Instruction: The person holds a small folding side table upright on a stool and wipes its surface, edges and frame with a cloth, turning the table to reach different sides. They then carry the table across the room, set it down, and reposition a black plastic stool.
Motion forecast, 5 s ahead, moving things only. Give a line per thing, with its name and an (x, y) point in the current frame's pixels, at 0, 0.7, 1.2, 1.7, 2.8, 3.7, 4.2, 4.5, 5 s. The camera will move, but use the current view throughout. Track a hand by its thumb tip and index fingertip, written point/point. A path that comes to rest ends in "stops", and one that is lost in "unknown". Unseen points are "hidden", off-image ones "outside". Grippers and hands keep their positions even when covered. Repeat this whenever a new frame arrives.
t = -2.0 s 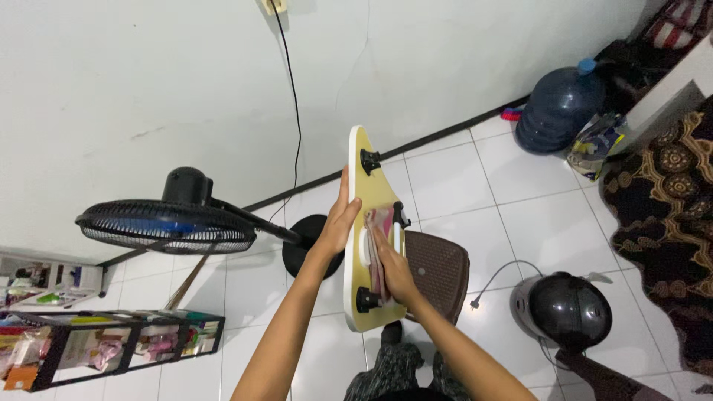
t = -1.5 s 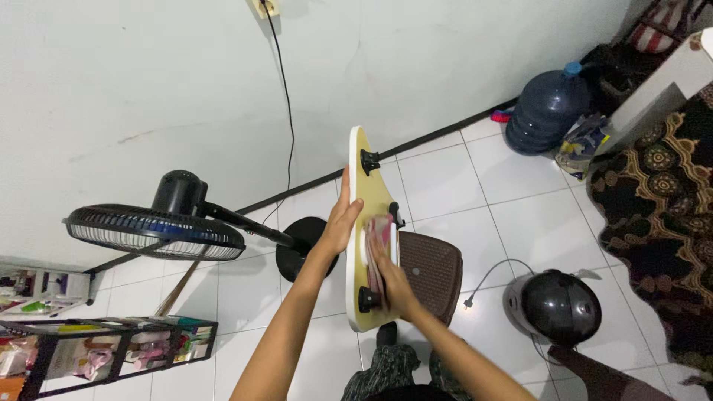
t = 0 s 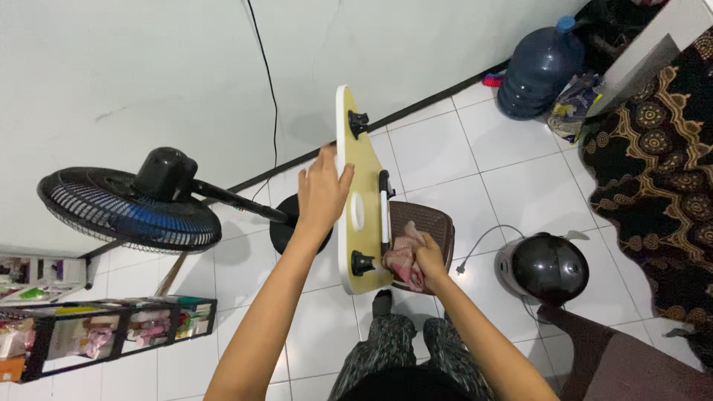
yellow folding table: (363, 200) (324, 208) (373, 194) (418, 168) (356, 170) (385, 178) (415, 191) (426, 192) (408, 203)
pink checkered cloth: (405, 258) (392, 253) (504, 179) (466, 102) (498, 69) (550, 153) (584, 172) (367, 203) (411, 160)
left hand: (350, 167)/(332, 152) (271, 178)/(264, 189) (276, 222)/(281, 226) (354, 215)/(350, 211) (284, 172)/(281, 166) (328, 175)/(321, 155) (370, 211)/(359, 189) (368, 223)/(354, 191) (370, 222)/(362, 190)
right hand: (410, 241)/(406, 233) (378, 230)/(377, 231) (470, 154)/(466, 144) (410, 102)/(418, 93) (420, 114)/(404, 108) (520, 204)/(503, 187) (573, 189)/(554, 161) (378, 233)/(345, 217) (418, 193)/(388, 189)

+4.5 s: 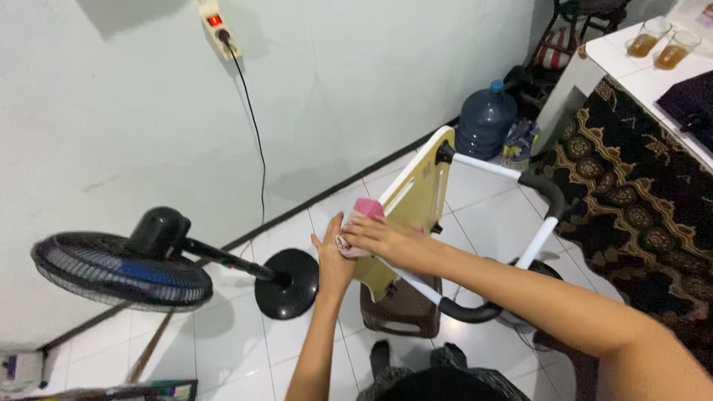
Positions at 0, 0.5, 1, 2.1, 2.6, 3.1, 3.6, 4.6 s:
yellow folding table: (410, 212) (397, 220) (409, 211) (414, 211) (419, 213) (419, 214) (419, 217) (418, 229)
pink checkered cloth: (362, 221) (394, 183) (474, 114) (524, 181) (537, 198) (559, 218) (561, 236) (512, 327)
left hand: (363, 245)/(348, 218) (365, 241)/(356, 214) (372, 244)/(367, 207) (392, 219)/(403, 181) (400, 214)/(408, 181) stops
right hand: (374, 246)/(344, 235) (404, 210)/(378, 209) (485, 125)/(470, 104) (514, 176)/(516, 161) (521, 199)/(534, 174) (560, 206)/(572, 188) (567, 229)/(578, 211) (516, 321)/(515, 307)

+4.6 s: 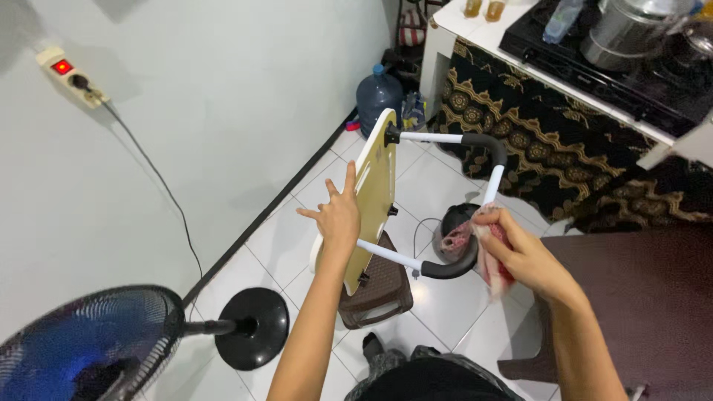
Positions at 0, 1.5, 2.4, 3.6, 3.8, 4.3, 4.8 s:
pink checkered cloth: (481, 243) (412, 260) (488, 192) (409, 146) (429, 162) (406, 127) (394, 129)
left hand: (351, 193)/(348, 162) (347, 195)/(351, 164) (353, 193)/(355, 167) (347, 189)/(347, 164) (344, 189)/(346, 164) (353, 193)/(334, 162) (348, 189)/(335, 192)
right hand: (483, 236)/(477, 227) (431, 280)/(411, 259) (515, 194)/(484, 185) (408, 140)/(408, 132) (420, 142)/(424, 136) (408, 121)/(406, 104) (394, 120)/(377, 106)

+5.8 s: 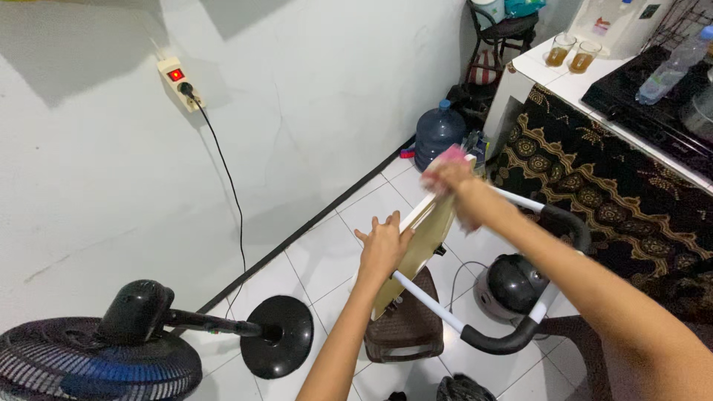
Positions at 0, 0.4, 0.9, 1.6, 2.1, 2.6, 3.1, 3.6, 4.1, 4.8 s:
pink checkered cloth: (448, 169) (428, 199) (453, 183) (533, 237) (518, 245) (468, 200) (501, 225) (501, 232) (520, 255) (526, 272)
left hand: (413, 228)/(397, 213) (410, 225)/(398, 202) (395, 238)/(414, 203) (390, 231)/(405, 198) (395, 230)/(408, 200) (397, 225)/(408, 196) (403, 224)/(414, 197) stops
right hand: (466, 213)/(431, 176) (440, 222)/(420, 202) (453, 186)/(436, 170) (552, 250)/(539, 229) (540, 235)/(530, 230) (466, 180)/(468, 176) (490, 209)/(493, 204) (496, 219)/(504, 213) (522, 235)/(519, 237) (546, 260)/(528, 257)

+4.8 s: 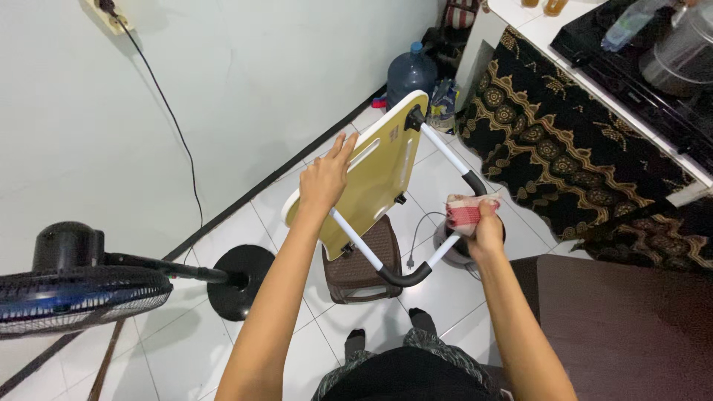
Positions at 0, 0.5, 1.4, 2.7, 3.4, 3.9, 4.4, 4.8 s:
pink checkered cloth: (468, 213) (433, 254) (342, 198) (391, 267) (465, 221) (471, 220) (477, 174) (426, 139)
left hand: (346, 164)/(354, 134) (347, 162)/(354, 133) (349, 161)/(355, 130) (344, 161)/(352, 133) (340, 159)/(354, 132) (339, 163)/(356, 135) (338, 162)/(353, 133) (331, 164)/(360, 131)
right hand: (486, 201)/(471, 198) (452, 241)/(432, 239) (343, 215)/(359, 203) (416, 278)/(395, 249) (480, 215)/(458, 205) (482, 213)/(464, 205) (481, 169)/(478, 157) (421, 131)/(432, 121)

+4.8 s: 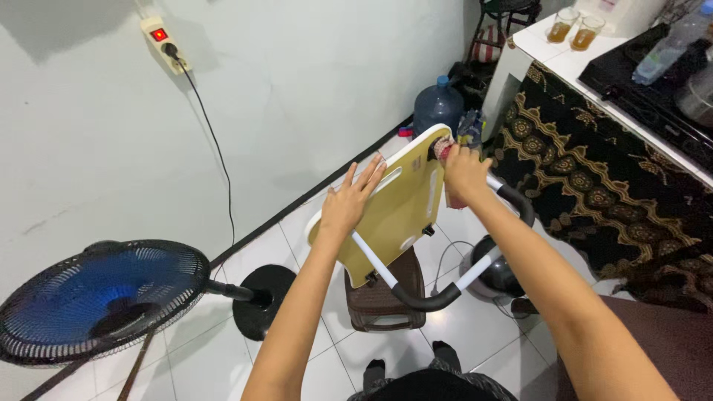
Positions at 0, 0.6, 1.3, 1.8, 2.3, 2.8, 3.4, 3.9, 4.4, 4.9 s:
pink checkered cloth: (450, 169) (456, 183) (405, 203) (411, 212) (469, 194) (447, 201) (451, 235) (425, 223) (396, 182) (376, 196)
right hand: (444, 162)/(456, 153) (455, 170)/(465, 155) (404, 182)/(410, 169) (406, 202)/(407, 185) (473, 180)/(479, 166) (456, 193)/(460, 179) (461, 228)/(472, 215) (431, 213)/(433, 208) (400, 197)/(400, 179) (383, 214)/(372, 188)

